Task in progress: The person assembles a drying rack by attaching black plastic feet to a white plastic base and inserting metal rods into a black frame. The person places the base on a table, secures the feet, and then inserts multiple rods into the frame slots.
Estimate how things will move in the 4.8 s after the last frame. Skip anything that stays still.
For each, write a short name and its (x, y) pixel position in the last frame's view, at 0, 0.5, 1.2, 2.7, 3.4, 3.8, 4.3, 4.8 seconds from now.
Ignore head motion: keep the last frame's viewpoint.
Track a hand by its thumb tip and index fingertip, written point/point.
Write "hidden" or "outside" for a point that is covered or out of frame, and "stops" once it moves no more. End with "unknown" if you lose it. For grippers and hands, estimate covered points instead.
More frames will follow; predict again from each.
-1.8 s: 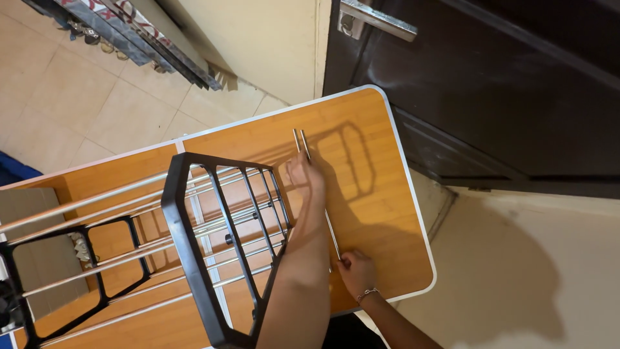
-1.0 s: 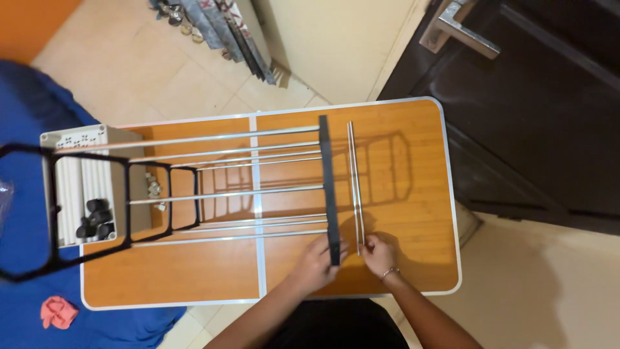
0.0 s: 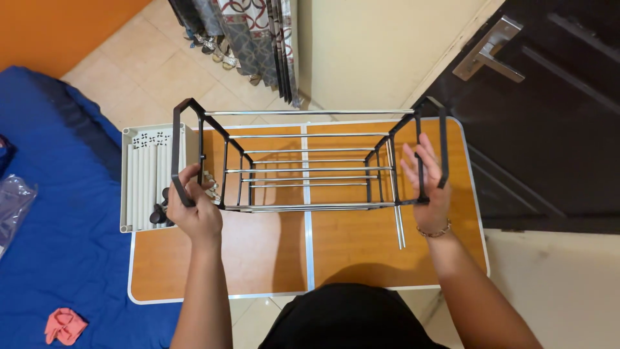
black-framed rack with metal rods: (308, 170) (302, 168) (297, 168) (299, 186) (293, 181) (295, 171) (302, 165) (300, 157)
left hand: (190, 181)/(188, 170) (190, 188)/(169, 180) (176, 181)/(161, 154) (374, 280)/(362, 260) (355, 285)/(344, 253) (234, 202)/(224, 200) (222, 54)/(219, 42) (167, 111)/(168, 114)
right hand: (443, 185)/(421, 146) (445, 184)/(419, 139) (418, 138)/(411, 128) (392, 257)/(374, 235) (365, 252)/(360, 247) (376, 243)/(370, 241) (374, 263)/(374, 234) (476, 137)/(432, 114)

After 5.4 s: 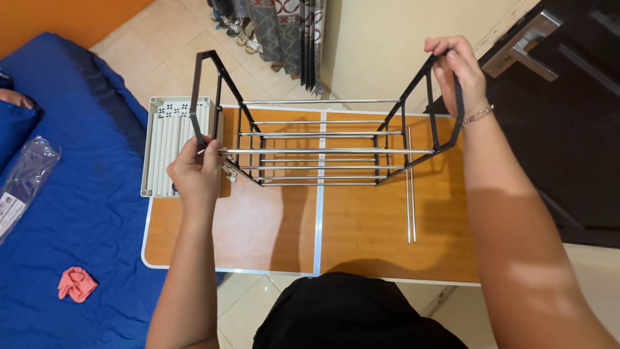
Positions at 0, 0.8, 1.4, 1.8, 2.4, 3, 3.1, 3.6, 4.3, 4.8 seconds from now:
black-framed rack with metal rods: (320, 145) (318, 146) (316, 141) (317, 143) (318, 144) (318, 140) (321, 142) (337, 151) (326, 151) (323, 155)
thin metal rod: (320, 151) (320, 151) (322, 159) (322, 163) (321, 160) (326, 159) (328, 157) (345, 159) (345, 155) (335, 159)
left hand: (214, 141)/(213, 140) (353, 189)/(358, 171) (430, 161)/(434, 152) (425, 162)/(430, 156) (426, 163)/(424, 160) (432, 165)/(425, 159) (428, 165)/(422, 160) (337, 168)/(344, 152) (237, 165)/(236, 149) (218, 144)/(196, 125)
right hand: (448, 55)/(441, 52) (434, 171)/(441, 150) (435, 164)/(435, 148) (437, 164)/(436, 149) (437, 165)/(437, 149) (438, 160)/(438, 143) (440, 160)/(440, 144) (420, 187)/(424, 180) (340, 158)/(338, 151) (327, 164)/(323, 160)

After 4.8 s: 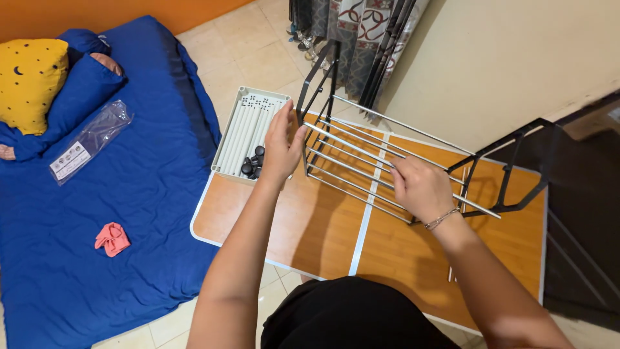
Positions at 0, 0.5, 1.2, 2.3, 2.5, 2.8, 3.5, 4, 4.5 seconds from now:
black-framed rack with metal rods: (387, 163) (394, 178) (394, 177) (390, 171) (386, 166) (390, 167) (380, 166) stops
thin metal rod: (399, 169) (407, 197) (412, 194) (409, 201) (404, 199) (409, 198) (396, 198) (372, 200) (406, 234)
left hand: (302, 126)/(290, 105) (301, 164)/(309, 157) (304, 162)/(310, 161) (293, 163)/(299, 168) (293, 165)/(295, 154) (308, 176)/(311, 168) (306, 176)/(314, 171) (282, 174)/(288, 171) (332, 208)/(335, 196)
right hand: (394, 170)/(391, 165) (334, 184)/(336, 175) (315, 173)/(319, 171) (319, 180)/(326, 180) (324, 180)/(327, 180) (331, 184)/(331, 183) (328, 184)/(330, 180) (434, 217)/(438, 205) (519, 269)/(526, 258)

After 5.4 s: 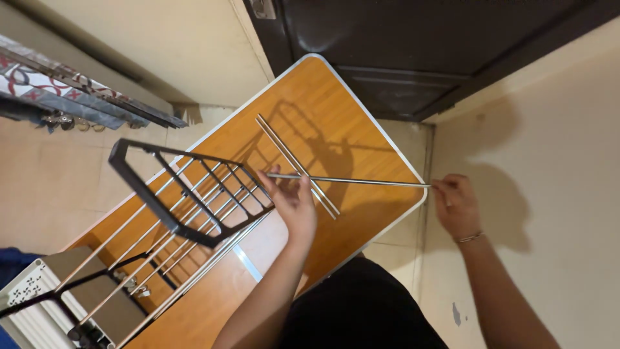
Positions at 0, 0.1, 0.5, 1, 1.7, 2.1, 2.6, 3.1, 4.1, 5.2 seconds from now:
black-framed rack with metal rods: (160, 238) (160, 238) (160, 238) (160, 238) (160, 238) (160, 238) (160, 238) (177, 242) (151, 234) (165, 273)
thin metal rod: (347, 180) (338, 170) (313, 148) (310, 157) (310, 155) (310, 148) stops
left hand: (304, 177)/(258, 170) (294, 155)/(253, 153) (277, 113)/(265, 108) (283, 117)/(277, 117) (284, 116)/(272, 117) (347, 119)/(323, 105) (293, 271)/(293, 267) (175, 234)/(131, 218) (188, 234)/(182, 230) (186, 252)/(179, 257)
right hand: (435, 188)/(435, 181) (418, 186)/(418, 179) (358, 187)/(359, 186) (340, 195)/(345, 194) (337, 192)/(342, 188) (333, 185)/(334, 171) (324, 164)/(321, 157) (254, 137)/(249, 125) (265, 170)/(258, 162) (272, 178)/(260, 169)

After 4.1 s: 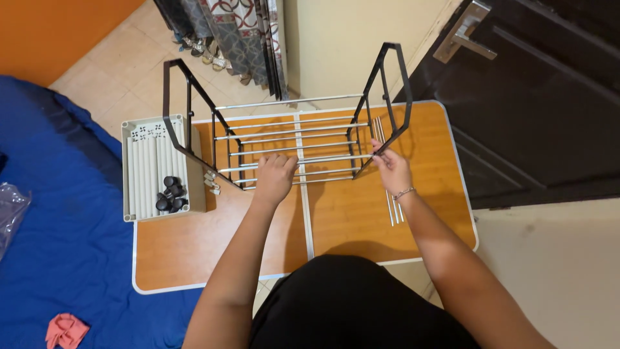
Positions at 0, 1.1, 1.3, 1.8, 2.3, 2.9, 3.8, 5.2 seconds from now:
black-framed rack with metal rods: (293, 145) (301, 175) (301, 181) (303, 192) (303, 187) (300, 187) (300, 184) (302, 192)
thin metal rod: (295, 163) (295, 163) (295, 163) (295, 163) (295, 163) (300, 136) (302, 131) (291, 145)
left hand: (296, 168)/(296, 161) (308, 174)/(299, 175) (308, 165)/(299, 168) (303, 155)/(299, 158) (304, 155)/(301, 158) (354, 149)/(357, 144) (363, 146)/(360, 149) (311, 160)/(314, 157)
right hand: (375, 158)/(373, 150) (390, 163)/(383, 152) (385, 153)/(379, 144) (366, 148)/(363, 146) (364, 146)/(364, 140) (364, 148)/(359, 143) (366, 149)/(360, 144) (364, 154)/(361, 147)

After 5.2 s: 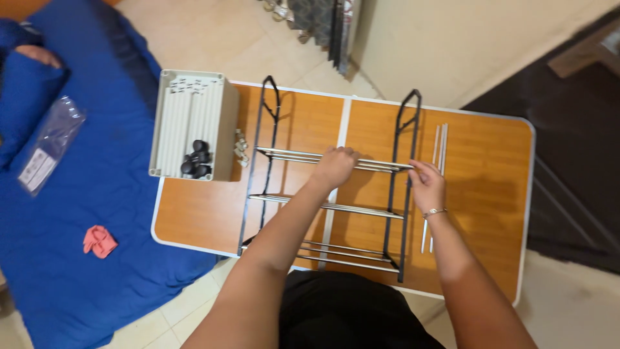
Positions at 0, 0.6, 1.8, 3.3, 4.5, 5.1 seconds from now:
black-framed rack with metal rods: (329, 199) (314, 199) (313, 197) (317, 198) (323, 194) (322, 196)
thin metal rod: (334, 158) (340, 156) (347, 159) (346, 165) (341, 159) (349, 158)
left hand: (348, 163)/(352, 160) (267, 152)/(271, 140) (261, 145)/(258, 131) (262, 147)/(261, 133) (257, 146)/(256, 133) (257, 146)/(255, 133)
right hand: (410, 171)/(409, 162) (357, 165)/(355, 153) (278, 153)/(284, 156) (291, 154)/(301, 164) (311, 166)/(323, 160) (317, 156)/(336, 166)

